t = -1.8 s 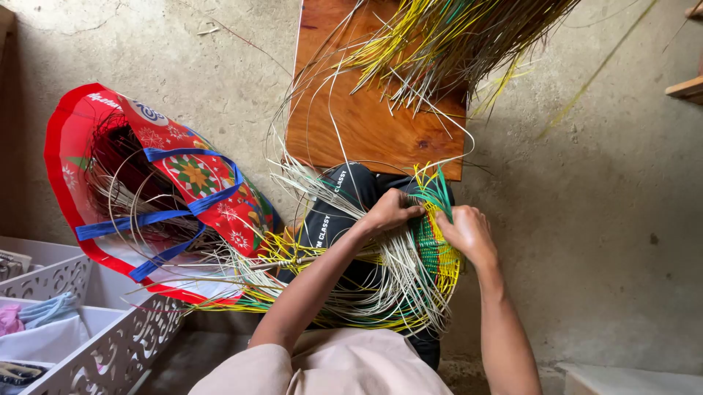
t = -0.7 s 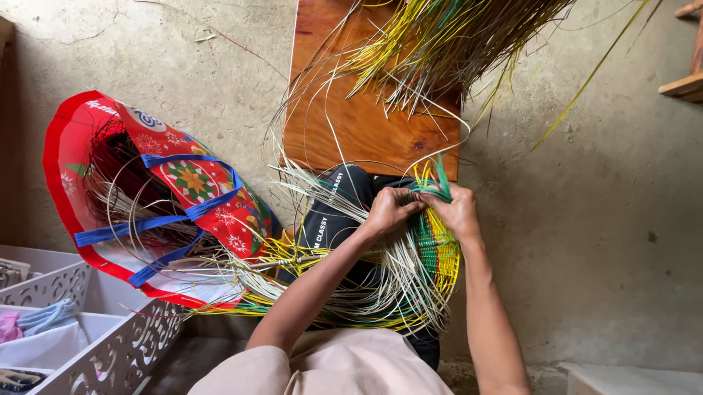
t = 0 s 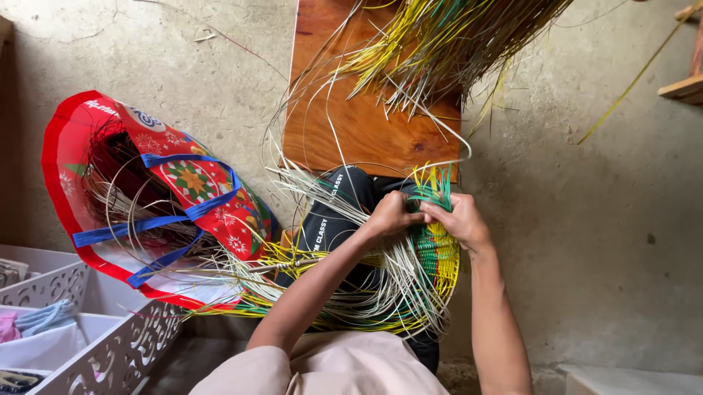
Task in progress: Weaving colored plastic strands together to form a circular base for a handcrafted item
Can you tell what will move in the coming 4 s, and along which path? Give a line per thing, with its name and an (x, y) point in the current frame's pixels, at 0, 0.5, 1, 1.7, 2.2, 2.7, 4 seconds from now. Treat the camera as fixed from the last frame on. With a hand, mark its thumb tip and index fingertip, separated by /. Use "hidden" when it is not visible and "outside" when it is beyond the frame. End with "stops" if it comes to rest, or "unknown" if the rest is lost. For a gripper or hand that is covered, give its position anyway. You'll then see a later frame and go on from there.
left hand: (426, 218)/(418, 214) (418, 208)/(415, 211) (423, 207)/(417, 207) (422, 205)/(421, 202) (424, 207)/(419, 205) (418, 200)/(416, 202) (418, 197)/(419, 197)
right hand: (422, 207)/(427, 215) (422, 214)/(425, 220) (422, 207)/(430, 218) (437, 213)/(446, 225) (423, 199)/(429, 214) (418, 198)/(429, 206) (428, 196)/(433, 198)

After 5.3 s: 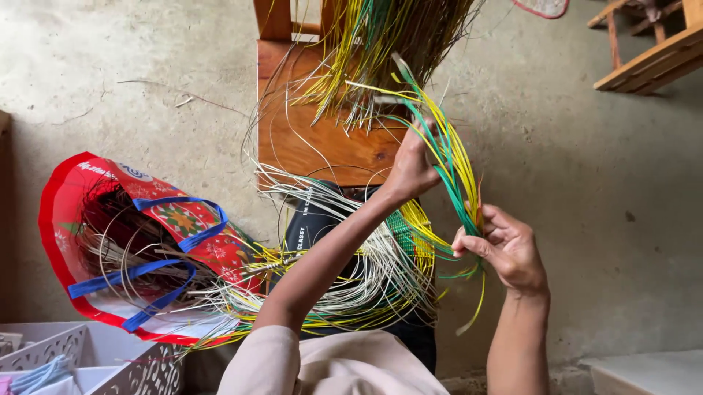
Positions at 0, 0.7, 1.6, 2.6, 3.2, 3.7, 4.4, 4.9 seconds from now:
left hand: (457, 164)/(442, 136) (332, 107)/(340, 115) (349, 219)/(338, 226) (267, 30)/(265, 44) (403, 207)/(411, 198) (399, 207)/(404, 197) (393, 216)/(405, 198) (416, 255)/(421, 227)
right hand: (465, 240)/(464, 208) (475, 280)/(474, 306) (429, 221)/(423, 218) (394, 235)/(402, 216) (412, 222)/(415, 214) (410, 202)/(406, 198) (536, 112)/(532, 111) (403, 201)/(402, 199)

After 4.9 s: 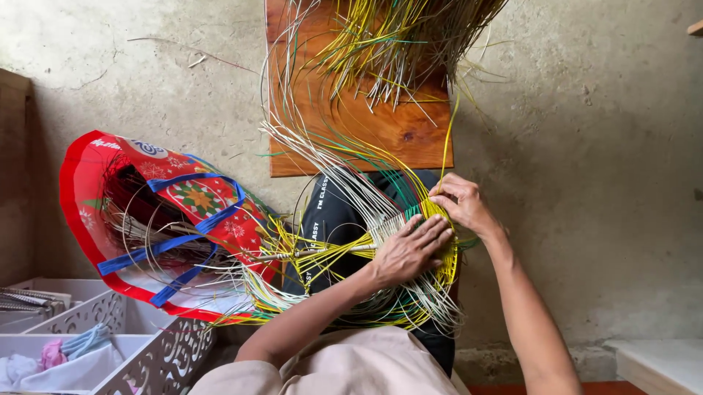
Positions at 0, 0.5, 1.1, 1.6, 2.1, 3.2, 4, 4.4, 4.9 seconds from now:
left hand: (442, 261)/(450, 230) (442, 265)/(455, 237) (422, 214)/(425, 206) (431, 197)/(434, 191) (439, 201)/(433, 198) (438, 199)/(439, 197) (422, 192)/(423, 188) (423, 189)/(423, 187) (426, 186)/(418, 185)
right hand: (432, 199)/(431, 196) (427, 187)/(431, 189) (427, 194)/(427, 185) (444, 194)/(446, 193) (443, 180)/(444, 179) outside (450, 170)/(446, 172) (529, 148)/(529, 144) (438, 198)/(426, 190)

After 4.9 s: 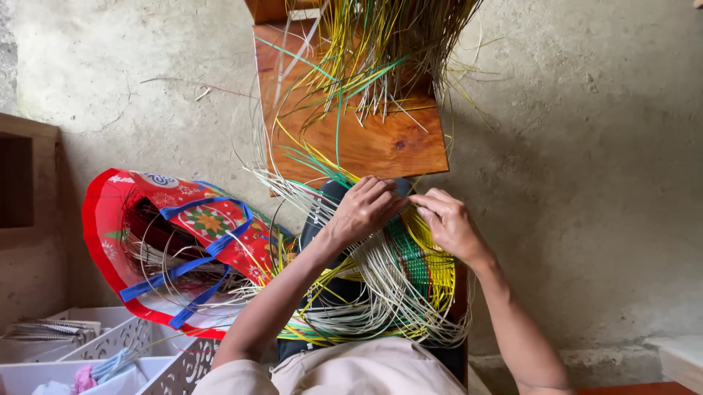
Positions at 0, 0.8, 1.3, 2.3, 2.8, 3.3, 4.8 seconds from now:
left hand: (405, 196)/(398, 196) (406, 207)/(407, 202) (409, 202)/(402, 201) (435, 221)/(433, 209) (427, 197)/(425, 191) (414, 219)/(411, 216) (305, 288)/(308, 286)
right hand: (421, 206)/(408, 199) (646, 122)/(627, 104) (417, 210)/(408, 205) (702, 138)/(691, 133) (435, 221)/(424, 215) (426, 219)/(420, 209) (443, 205)/(440, 196)

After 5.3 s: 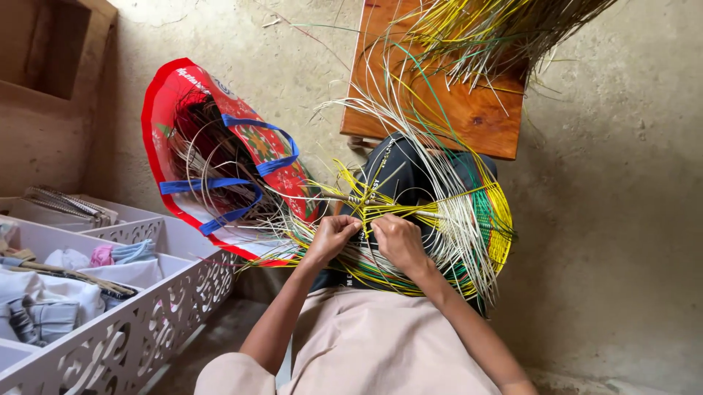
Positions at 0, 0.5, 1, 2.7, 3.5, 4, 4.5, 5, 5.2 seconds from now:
left hand: (360, 226)/(363, 227) (381, 229)/(385, 232) (389, 233)/(393, 236) (351, 237)/(344, 240) (363, 218)/(364, 221) (373, 225)/(377, 214) (378, 223)/(381, 209) (386, 224)/(392, 210) (388, 222)/(392, 208)
right hand: (374, 225)/(374, 229) (390, 232)/(379, 224) (391, 234)/(396, 235) (332, 255)/(338, 262) (380, 222)/(375, 220) (379, 224)/(374, 222) (398, 239)/(400, 247) (515, 223)/(492, 223) (404, 221)/(393, 214)

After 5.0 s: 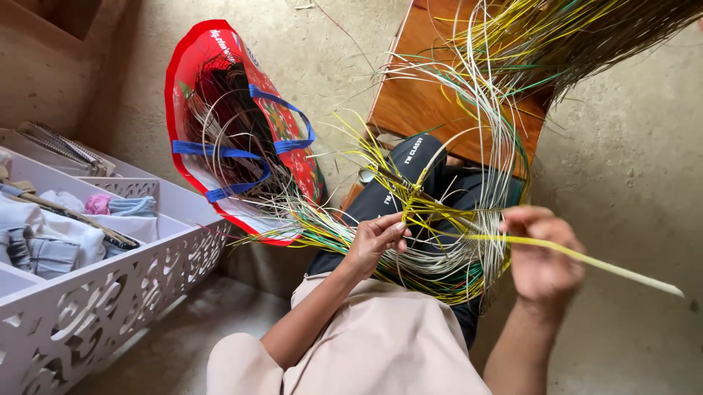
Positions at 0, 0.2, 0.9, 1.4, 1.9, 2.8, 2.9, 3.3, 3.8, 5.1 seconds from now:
woven base of yellow, green and white strands: (461, 228) (469, 226) (458, 224) (460, 224) (457, 221) (458, 210) (458, 210) (461, 209) (476, 219) (481, 229)
left hand: (401, 227)/(407, 215) (402, 225)/(407, 213) (399, 223)/(403, 213) (400, 225)/(403, 215) (404, 226)/(406, 215) (415, 228)/(411, 216) (415, 230)/(412, 218) (417, 229)/(417, 220) (418, 234)/(421, 226) (386, 237)/(384, 234)
right hand: (547, 241)/(524, 238) (424, 226)/(416, 216) (521, 229)/(513, 229) (566, 259)/(551, 245) (448, 235)/(448, 238) (416, 221)/(417, 232) (417, 218)/(417, 226) (412, 220)/(413, 219) (415, 215)/(410, 219) (379, 207)/(374, 201)

